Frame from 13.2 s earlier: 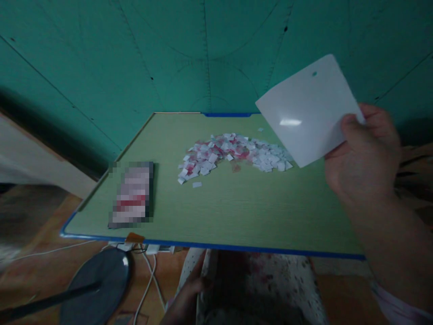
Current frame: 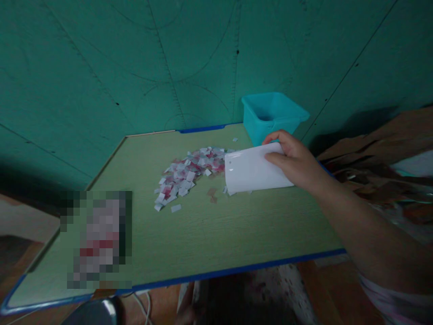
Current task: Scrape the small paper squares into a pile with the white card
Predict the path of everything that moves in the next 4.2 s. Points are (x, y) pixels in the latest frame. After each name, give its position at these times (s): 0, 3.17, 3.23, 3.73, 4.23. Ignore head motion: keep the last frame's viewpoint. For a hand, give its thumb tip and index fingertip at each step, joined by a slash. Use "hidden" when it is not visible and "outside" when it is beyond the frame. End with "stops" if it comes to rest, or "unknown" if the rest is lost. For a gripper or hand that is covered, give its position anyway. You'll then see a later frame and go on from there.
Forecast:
white plastic card: (257, 169) (255, 173) (255, 173) (237, 168) (255, 229)
right hand: (268, 157)/(264, 147) (264, 159)/(259, 151) (264, 159)/(260, 151) (259, 176)/(247, 162) (292, 254)/(271, 250)

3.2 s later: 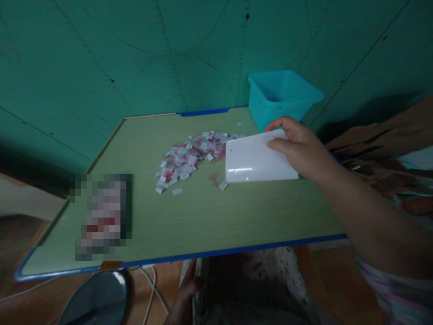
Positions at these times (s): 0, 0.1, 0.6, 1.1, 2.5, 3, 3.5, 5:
white plastic card: (260, 158) (260, 158) (242, 150) (257, 212) (258, 187) (248, 183) (257, 170) (252, 138)
right hand: (270, 143)/(266, 134) (270, 143)/(266, 134) (266, 158)/(254, 143) (294, 237)/(273, 233) (282, 198)/(273, 189) (270, 192)/(259, 182) (275, 174)/(269, 162) (269, 128)/(268, 119)

